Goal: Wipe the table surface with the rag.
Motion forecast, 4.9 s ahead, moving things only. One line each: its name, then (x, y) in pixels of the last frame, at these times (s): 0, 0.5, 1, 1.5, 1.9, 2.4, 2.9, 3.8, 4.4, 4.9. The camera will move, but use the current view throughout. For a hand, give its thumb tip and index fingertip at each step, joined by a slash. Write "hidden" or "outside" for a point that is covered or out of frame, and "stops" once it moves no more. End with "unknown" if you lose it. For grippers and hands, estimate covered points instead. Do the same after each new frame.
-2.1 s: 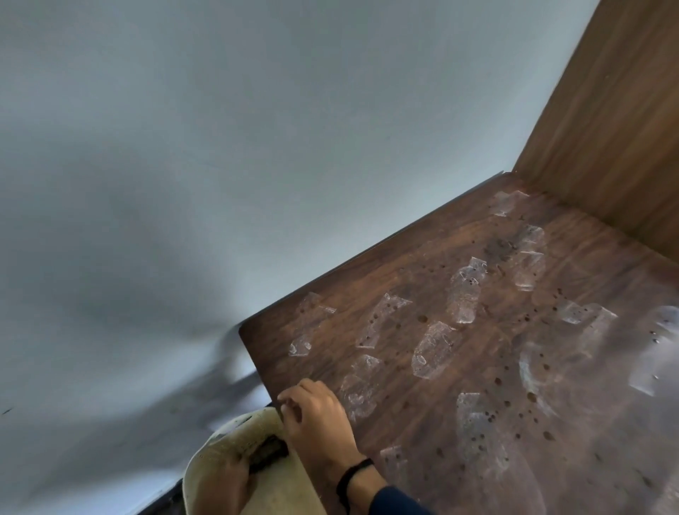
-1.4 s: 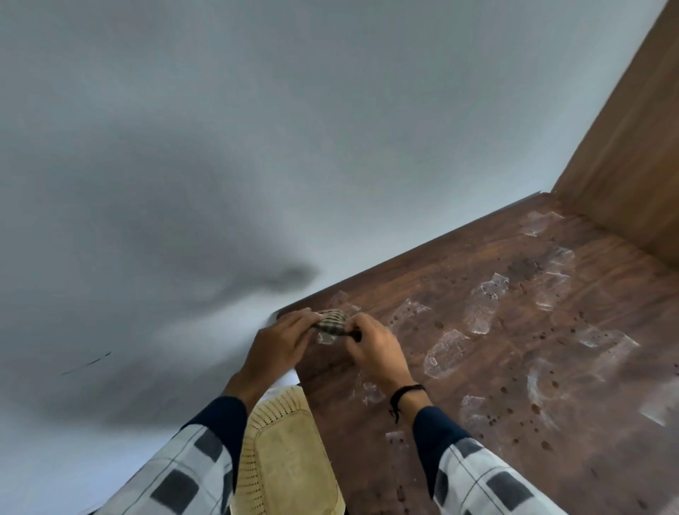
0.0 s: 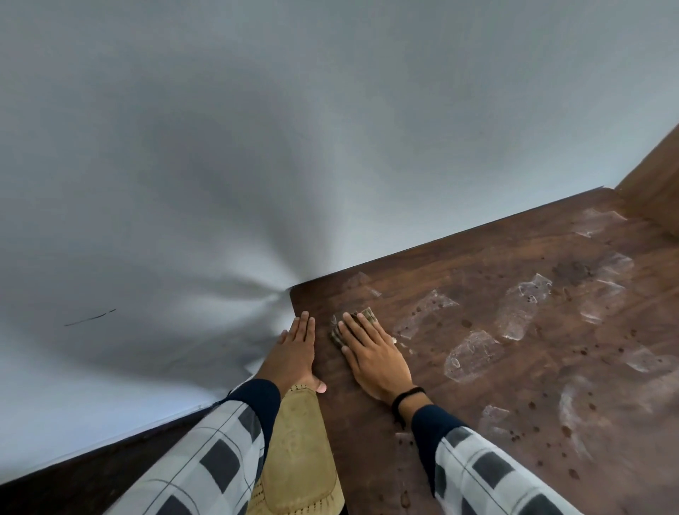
checkered olive-green rag: (359, 329) (346, 317) (346, 290) (334, 286) (331, 288) (337, 295) (350, 289) (366, 348) (368, 346) (351, 309)
right hand: (346, 348)/(344, 325) (340, 333)/(334, 310) (336, 301)/(336, 282) (323, 297)/(322, 283) (322, 300)/(318, 284) (335, 309)/(328, 290) (338, 297)/(339, 277) (359, 366)/(354, 340) (358, 363)/(354, 337) (338, 321)/(336, 300)

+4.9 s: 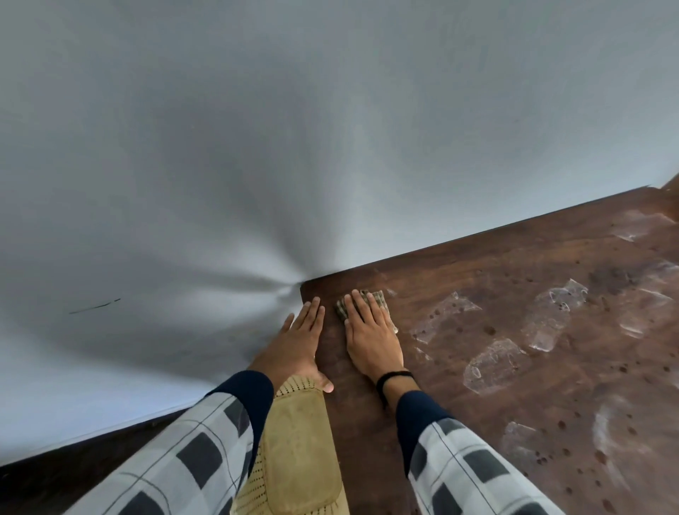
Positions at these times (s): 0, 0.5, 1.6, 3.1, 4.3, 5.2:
checkered olive-green rag: (364, 309) (358, 322) (385, 346) (329, 322) (332, 341) (355, 370)
left hand: (336, 389)/(319, 300) (323, 361)/(309, 285) (332, 313)/(348, 284) (357, 295)/(377, 291) (374, 289)/(381, 293) (351, 332)/(376, 292)
right hand: (350, 321)/(348, 298) (346, 338)/(343, 312) (372, 362)/(373, 333) (313, 336)/(315, 310) (312, 356)/(317, 327) (336, 385)/(341, 355)

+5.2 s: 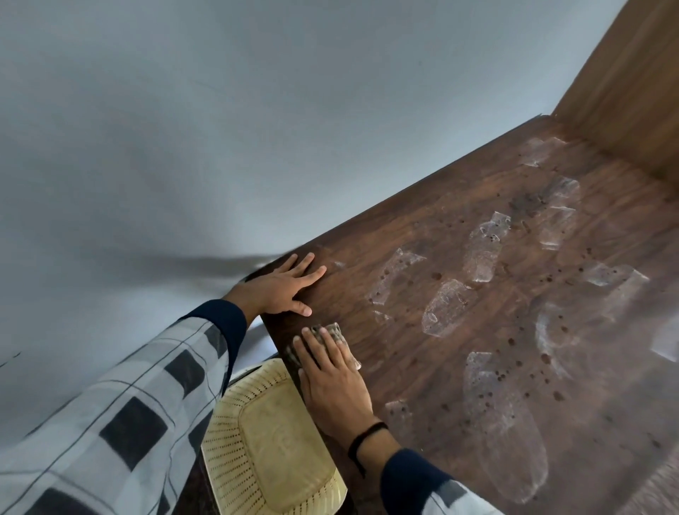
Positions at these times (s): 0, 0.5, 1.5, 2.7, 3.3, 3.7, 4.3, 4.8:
checkered olive-green rag: (319, 349) (325, 358) (298, 350) (285, 331) (329, 360) (341, 358) (337, 376) (351, 408)
left hand: (307, 313)/(323, 267) (306, 314)/(322, 268) (316, 294)/(324, 271) (320, 277)/(324, 268) (317, 290)/(324, 270) (316, 291)/(324, 270) (323, 301)/(330, 272) (306, 317)/(323, 270)
right hand: (304, 370)/(302, 340) (311, 382)/(305, 351) (283, 372)/(281, 340) (270, 350)/(268, 318) (311, 383)/(311, 349) (322, 378)/(324, 345) (323, 404)/(319, 367) (336, 433)/(332, 394)

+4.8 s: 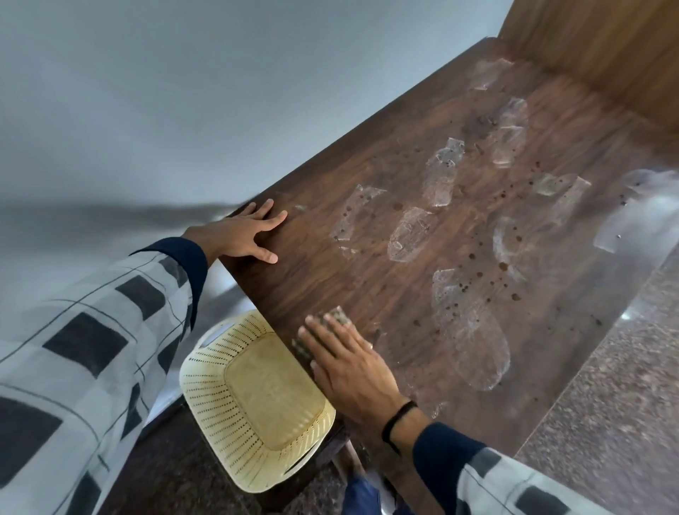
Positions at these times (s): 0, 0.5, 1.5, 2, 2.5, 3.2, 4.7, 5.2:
checkered olive-green rag: (327, 337) (335, 331) (376, 396) (400, 399) (410, 399) (441, 420) (409, 401) (379, 351)
left hand: (273, 262)/(284, 214) (273, 262)/(284, 213) (310, 347)/(287, 264) stops
right hand: (316, 360)/(307, 327) (317, 354)/(314, 321) (365, 427)/(352, 389) (394, 428)/(378, 392) (396, 426)/(387, 386) (431, 450)/(419, 407) (417, 426)/(389, 398) (375, 374)/(361, 341)

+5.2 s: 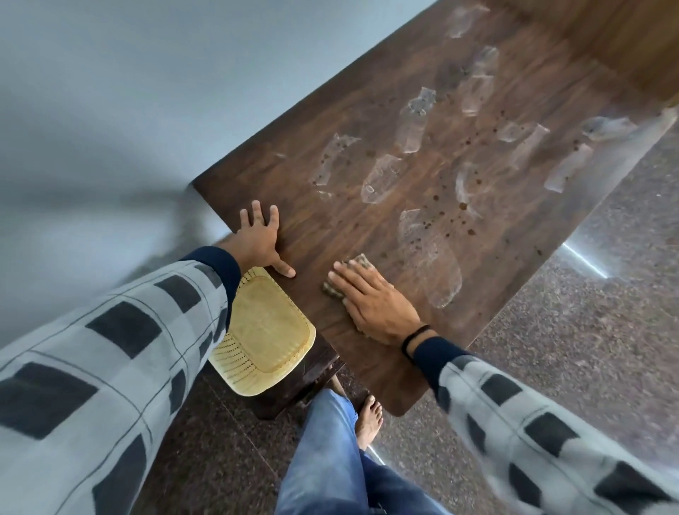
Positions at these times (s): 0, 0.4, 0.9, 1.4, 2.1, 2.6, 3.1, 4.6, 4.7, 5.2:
checkered olive-green rag: (350, 278) (344, 243) (331, 225) (322, 211) (301, 172) (277, 156) (267, 149) (310, 159) (313, 168) (329, 180)
right hand: (346, 297)/(335, 271) (337, 260)/(329, 234) (327, 245)/(316, 220) (319, 231)/(307, 208) (296, 185)/(282, 165) (270, 164)/(258, 146) (261, 156)/(250, 138) (304, 169)/(294, 150) (308, 179)/(299, 160) (324, 195)/(314, 171)

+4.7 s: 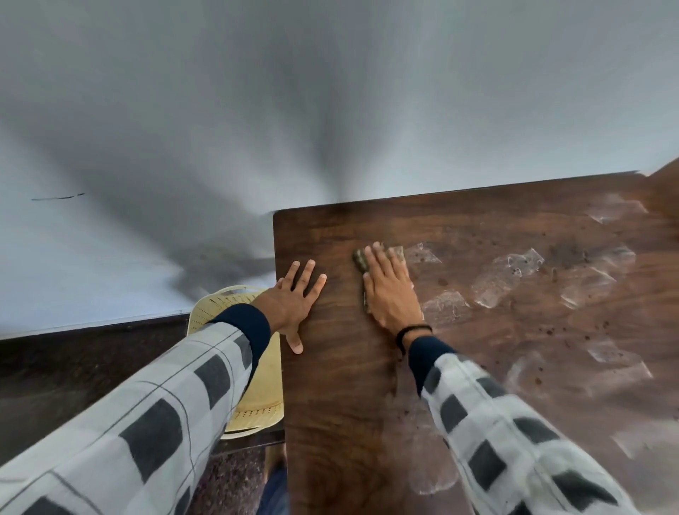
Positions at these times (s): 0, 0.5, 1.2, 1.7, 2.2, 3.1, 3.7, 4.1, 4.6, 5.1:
checkered olive-green rag: (380, 264) (387, 285) (370, 397) (375, 418) (389, 415) (392, 431) (414, 399) (416, 436) (420, 465) (419, 486)
left hand: (294, 352)/(319, 274) (296, 353)/(319, 275) (297, 354)/(318, 275) (297, 355)/(319, 277) (298, 355)/(320, 275) (338, 413)/(360, 321) stops
right hand: (369, 273)/(372, 250) (373, 297)/(378, 268) (367, 424)/(356, 388) (372, 447)/(361, 410) (386, 442)/(375, 404) (384, 463)/(377, 421) (405, 424)/(402, 387) (418, 465)/(400, 425) (403, 497)/(401, 452) outside/(402, 475)

